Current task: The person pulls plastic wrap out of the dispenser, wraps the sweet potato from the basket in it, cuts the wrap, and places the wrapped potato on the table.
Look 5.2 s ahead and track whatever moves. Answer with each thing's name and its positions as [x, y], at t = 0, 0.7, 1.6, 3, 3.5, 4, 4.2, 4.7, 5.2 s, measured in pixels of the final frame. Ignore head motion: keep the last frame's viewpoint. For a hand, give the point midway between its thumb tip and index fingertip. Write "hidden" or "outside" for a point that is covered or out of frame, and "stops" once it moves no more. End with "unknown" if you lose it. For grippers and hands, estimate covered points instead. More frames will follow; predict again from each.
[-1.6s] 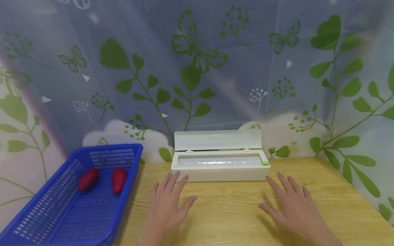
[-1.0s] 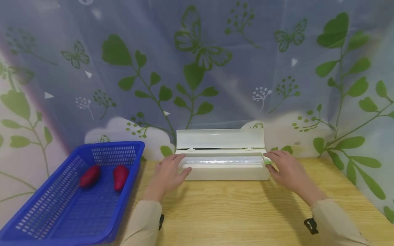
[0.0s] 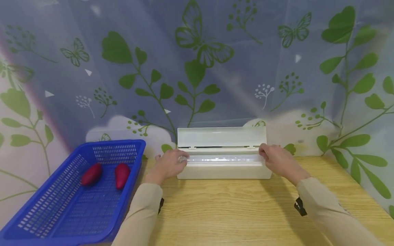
clear plastic wrap sheet: [223, 157] [223, 155] [224, 150] [223, 142] [224, 140] [223, 137] [224, 136] [224, 133] [224, 130]
left hand: [189, 156] [187, 154] [184, 141] [180, 130] [179, 125] [178, 120] [178, 118] [176, 114] [176, 111]
right hand: [258, 154] [257, 150] [260, 141] [267, 127] [269, 121] [270, 116] [271, 115] [273, 112] [275, 108]

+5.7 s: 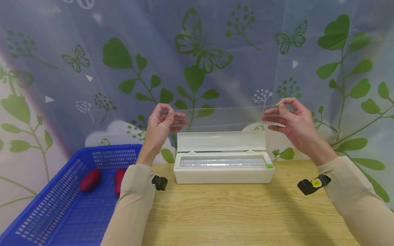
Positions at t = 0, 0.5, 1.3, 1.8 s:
clear plastic wrap sheet: [224, 132] [224, 128] [225, 124] [226, 122]
left hand: [175, 112] [173, 108] [171, 102] [169, 99]
right hand: [275, 108] [277, 102] [281, 94] [287, 90]

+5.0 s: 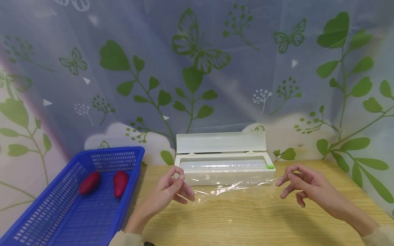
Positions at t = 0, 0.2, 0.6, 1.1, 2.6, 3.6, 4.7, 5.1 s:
clear plastic wrap sheet: [229, 186] [229, 191] [227, 195] [227, 208] [230, 215] [228, 218] stops
left hand: [185, 176] [185, 184] [181, 185] [185, 206] [185, 230] [188, 232] [197, 200] [191, 176]
right hand: [283, 174] [284, 182] [279, 187] [277, 222] [286, 241] [261, 214] [264, 217] [264, 217]

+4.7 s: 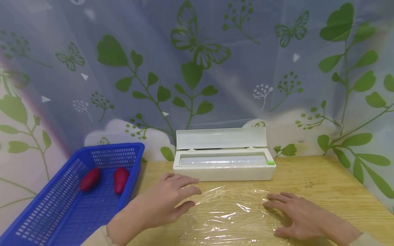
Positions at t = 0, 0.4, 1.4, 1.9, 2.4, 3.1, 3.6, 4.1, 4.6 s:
left hand: [197, 195] [191, 172] [156, 151] [141, 150] [123, 150] [114, 161] [108, 171] [104, 173] [101, 171]

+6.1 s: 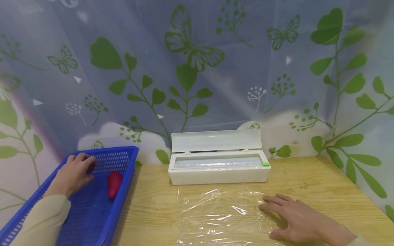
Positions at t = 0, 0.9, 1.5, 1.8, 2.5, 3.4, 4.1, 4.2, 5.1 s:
red sweet potato: [85, 169] [87, 166] [105, 152] [126, 152] [152, 155] [179, 168] [202, 189] [206, 192] [226, 204]
left hand: [100, 167] [101, 165] [120, 155] [139, 154] [163, 159] [187, 171] [207, 191] [210, 193] [229, 205]

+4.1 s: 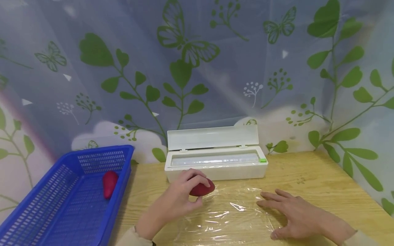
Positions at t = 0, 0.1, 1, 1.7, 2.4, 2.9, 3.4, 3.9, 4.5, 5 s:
clear plastic wrap sheet: [222, 213] [222, 213] [222, 213] [222, 213] [222, 213] [222, 213] [222, 213] [218, 215] [217, 209] [218, 202]
red sweet potato: [199, 187] [203, 189] [223, 202] [225, 207] [224, 202] [221, 193] stops
left hand: [204, 189] [207, 191] [227, 202] [225, 207] [221, 201] [207, 227] [184, 242] [177, 232] [174, 218] [176, 198]
right hand: [260, 214] [260, 214] [259, 214] [259, 214] [260, 214] [260, 214] [265, 224] [270, 235] [268, 227] [271, 201]

